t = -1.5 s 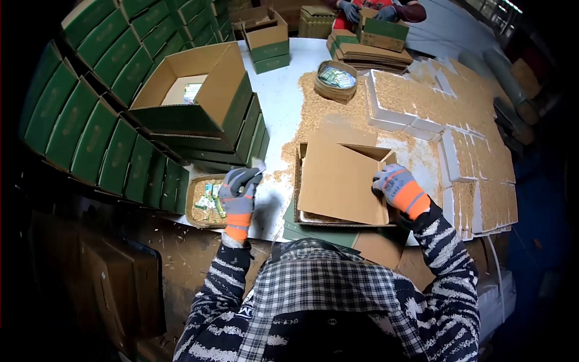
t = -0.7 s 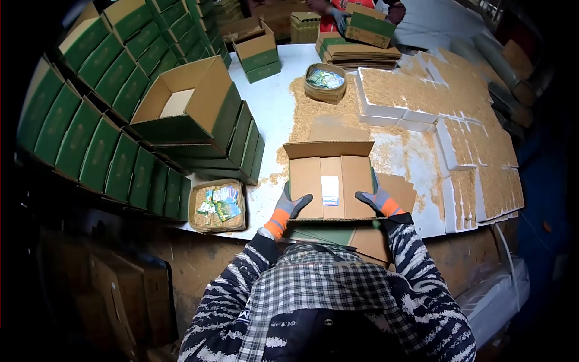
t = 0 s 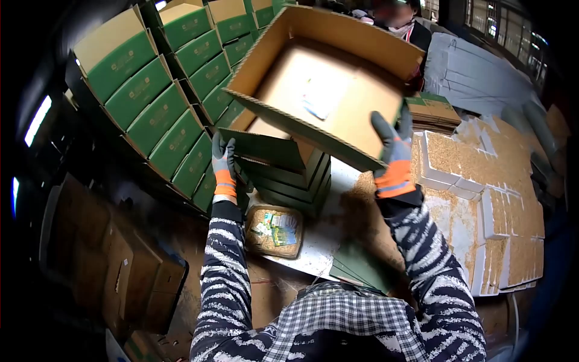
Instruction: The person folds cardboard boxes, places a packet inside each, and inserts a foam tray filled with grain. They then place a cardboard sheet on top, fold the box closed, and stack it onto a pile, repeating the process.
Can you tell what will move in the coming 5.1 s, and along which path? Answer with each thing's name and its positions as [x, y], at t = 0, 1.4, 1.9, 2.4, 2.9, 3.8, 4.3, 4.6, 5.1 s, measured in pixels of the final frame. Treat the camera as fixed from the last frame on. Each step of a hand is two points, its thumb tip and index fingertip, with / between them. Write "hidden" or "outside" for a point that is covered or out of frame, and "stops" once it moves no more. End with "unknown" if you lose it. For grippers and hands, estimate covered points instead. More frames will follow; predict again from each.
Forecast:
green cardboard box: [326, 91] [268, 109] stops
green cardboard box: [371, 252] [444, 246] [443, 252] [457, 244] [420, 242] [420, 240] [412, 252] [416, 240] [400, 240]
white foam tray of grain: [511, 262] [511, 262] [511, 262] [511, 262] [511, 262] [499, 260] [415, 228] [405, 230] [406, 240]
left hand: [229, 140]/[217, 133] [411, 220]/[413, 207] [410, 241]/[421, 236] [367, 198]/[368, 190] [400, 279]/[401, 269] [396, 217]/[393, 198] [383, 221]/[386, 198] [378, 221]/[386, 197] [362, 230]/[365, 203]
right hand: [374, 118]/[398, 100] [443, 258]/[452, 246] [433, 257]/[441, 240] [447, 253]/[454, 230] [465, 272]/[471, 270] [499, 297]/[507, 286] [443, 239]/[458, 212] [436, 243]/[444, 224] [438, 227]/[436, 225]

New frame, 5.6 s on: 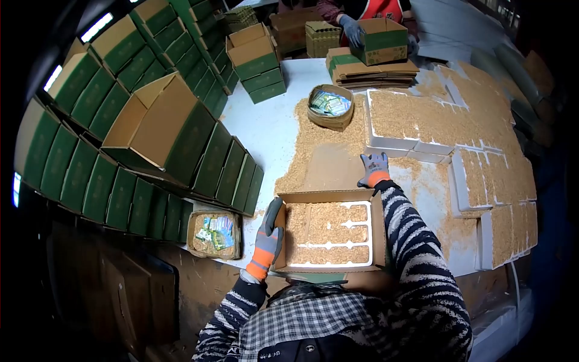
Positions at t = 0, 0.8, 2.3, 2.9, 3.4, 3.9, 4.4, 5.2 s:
green cardboard box: [327, 233] [313, 238] [333, 239] [334, 225] [279, 162] [129, 106] [135, 92] [135, 92]
green cardboard box: [348, 279] [348, 279] [348, 279] [348, 279] [348, 279] [348, 279] [348, 279] [343, 240]
brown cardboard sheet: [335, 168] [330, 228] [330, 228] [330, 228] [330, 228] [330, 228] hidden hidden
small printed packet: hidden [209, 228] [293, 215] [332, 231] [332, 231] hidden hidden hidden
left hand: [276, 231]/[278, 203] [221, 222]/[215, 218] [289, 238]/[289, 230] [311, 234]/[302, 218] [156, 225]/[150, 185] [131, 157]/[126, 150] [126, 159]/[130, 150] [198, 168]/[172, 165]
right hand: [360, 183]/[363, 156] [357, 271]/[349, 258] [352, 250]/[349, 235] [358, 232]/[377, 208] [362, 198]/[376, 148] [137, 111]/[170, 81] [180, 187]/[208, 151] [370, 230]/[379, 213]

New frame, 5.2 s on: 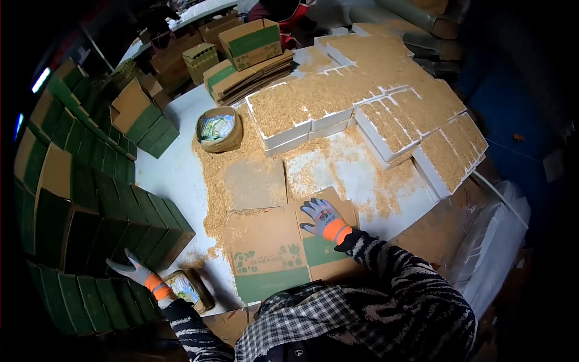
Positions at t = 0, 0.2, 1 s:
green cardboard box: [289, 244] [297, 236] [307, 255]
left hand: [128, 249]/[110, 256] [213, 235]/[190, 216] [236, 218]/[228, 204]
right hand: [303, 226]/[304, 207] [305, 218]/[302, 202] [332, 273]/[321, 272]

